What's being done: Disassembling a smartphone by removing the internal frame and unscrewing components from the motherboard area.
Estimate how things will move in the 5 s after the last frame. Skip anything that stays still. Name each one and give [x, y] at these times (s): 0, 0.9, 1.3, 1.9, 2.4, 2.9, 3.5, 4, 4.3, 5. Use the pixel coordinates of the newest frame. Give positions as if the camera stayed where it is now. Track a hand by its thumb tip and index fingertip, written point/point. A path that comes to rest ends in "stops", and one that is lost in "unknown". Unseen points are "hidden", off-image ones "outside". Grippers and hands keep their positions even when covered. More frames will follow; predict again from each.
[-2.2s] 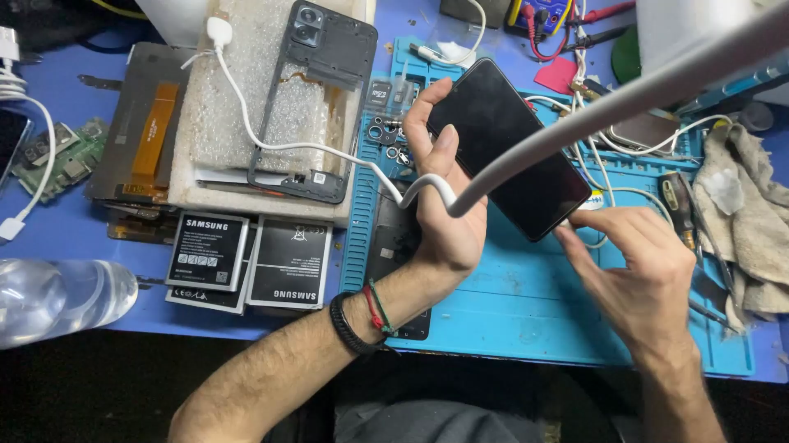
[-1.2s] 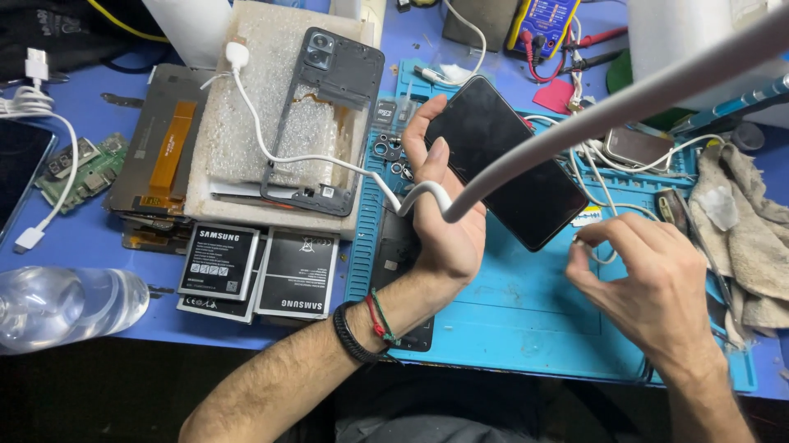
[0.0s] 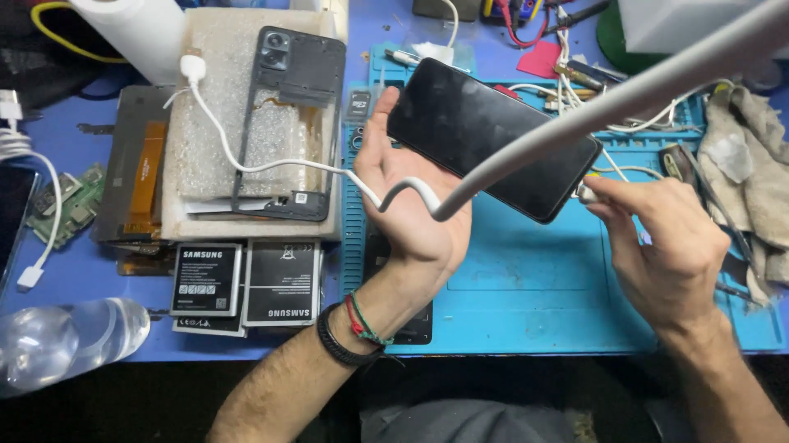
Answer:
black smartphone with open back: [493, 139] [499, 140] [495, 139] [489, 136] [485, 139] [470, 133] stops
white charging cable: [589, 192] [598, 192] [593, 192] [579, 197] [568, 196] [560, 203] stops
left hand: [374, 126]/[396, 80] [369, 124]/[405, 86] [364, 124]/[402, 87] [380, 138]/[399, 82] [390, 144]/[396, 92] [380, 142]/[386, 82] [382, 146]/[384, 82] [379, 150]/[384, 81] stops
right hand: [598, 196]/[596, 184] [597, 191]/[598, 186] [590, 189]/[594, 188] [568, 200]/[581, 180] [566, 201]/[578, 197] [550, 208]/[571, 180] [606, 198]/[612, 189] [609, 198]/[615, 189] [603, 199]/[612, 190] [555, 194]/[541, 146]

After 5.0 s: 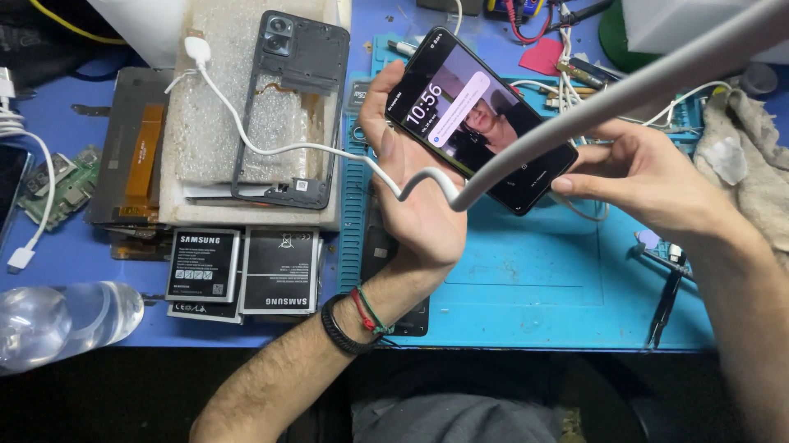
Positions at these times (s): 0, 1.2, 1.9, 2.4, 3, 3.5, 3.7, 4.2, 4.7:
black smartphone with open back: [481, 121] [478, 119] [478, 118] [474, 120] [473, 121] [472, 122] [470, 123] [467, 123] [461, 123]
right hand: [557, 189]/[544, 141] [563, 198]/[555, 144] [562, 207]/[554, 188] [556, 204]/[553, 193] [566, 202]/[559, 189] [546, 208]/[559, 182] [543, 195]/[560, 185] [547, 187]/[562, 196] [545, 187]/[559, 190]

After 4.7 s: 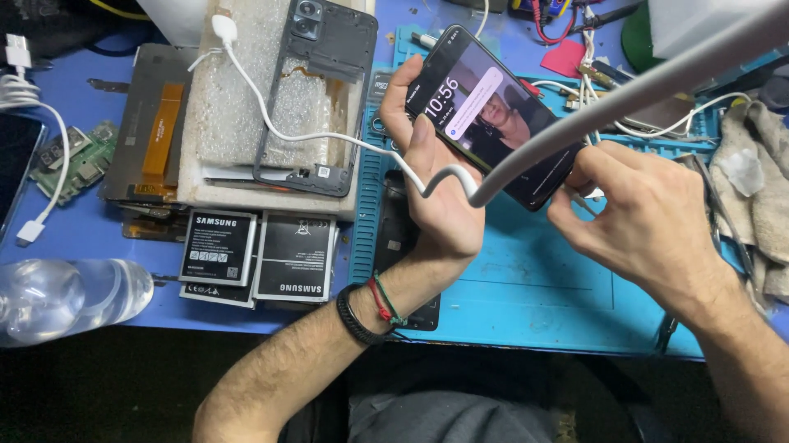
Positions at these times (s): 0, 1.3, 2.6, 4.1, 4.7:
black smartphone with open back: [496, 118] [502, 121] [595, 227] [546, 278] [532, 281]
white charging cable: [579, 201] [685, 243] stops
left hand: [423, 123]/[419, 61] [411, 118]/[417, 58] [506, 113]/[580, 142] [563, 201]/[522, 213] [560, 171]/[528, 118]
right hand: [567, 190]/[582, 193] [737, 220]/[732, 187] [654, 261]/[635, 237] [548, 252]/[558, 212] [522, 268]/[522, 235]

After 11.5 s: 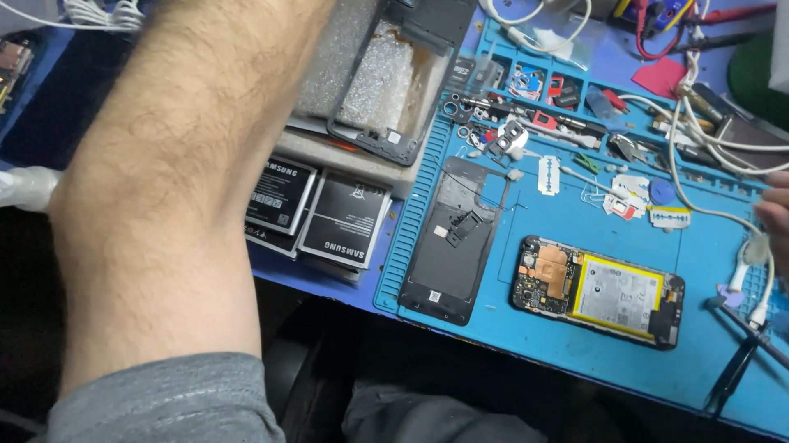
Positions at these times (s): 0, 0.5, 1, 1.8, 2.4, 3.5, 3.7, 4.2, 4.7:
black smartphone with open back: [598, 293] [598, 293] [598, 293] [591, 273] [580, 281] [583, 290] [590, 292] [597, 291] [603, 291]
right hand: [738, 207]/[738, 204] [772, 312]/[757, 301] [703, 303]/[735, 269] [667, 347]/[747, 263] [653, 355]/[738, 280] [672, 385]/[681, 331] [677, 391]/[684, 303] [695, 357]/[674, 300] unknown

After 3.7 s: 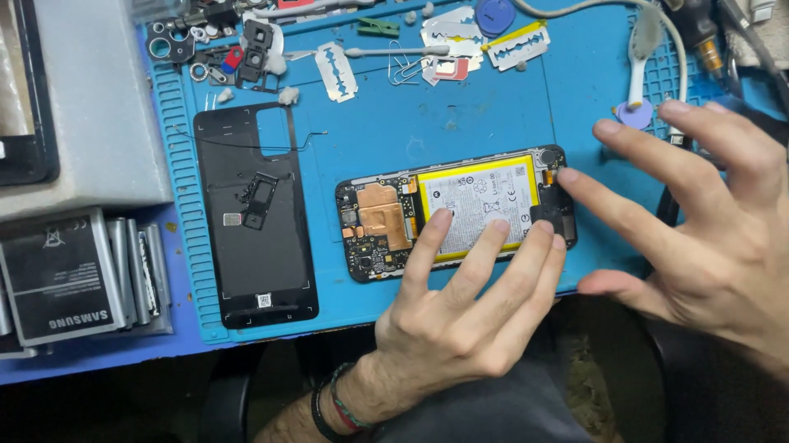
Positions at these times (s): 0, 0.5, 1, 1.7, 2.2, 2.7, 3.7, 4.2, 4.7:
black tweezers: [669, 197] [669, 197] [669, 197] [698, 186] [698, 173] [698, 162] hidden hidden hidden
left hand: [553, 270]/[557, 246] [528, 274]/[541, 250] [537, 302]/[542, 286] [357, 405]/[381, 366] [356, 402]/[376, 361] [357, 430]/[378, 372] [339, 375]/[352, 328] outside/[378, 377] [190, 208]/[202, 193]
right hand: [586, 302]/[568, 176] [597, 246]/[559, 175] unknown

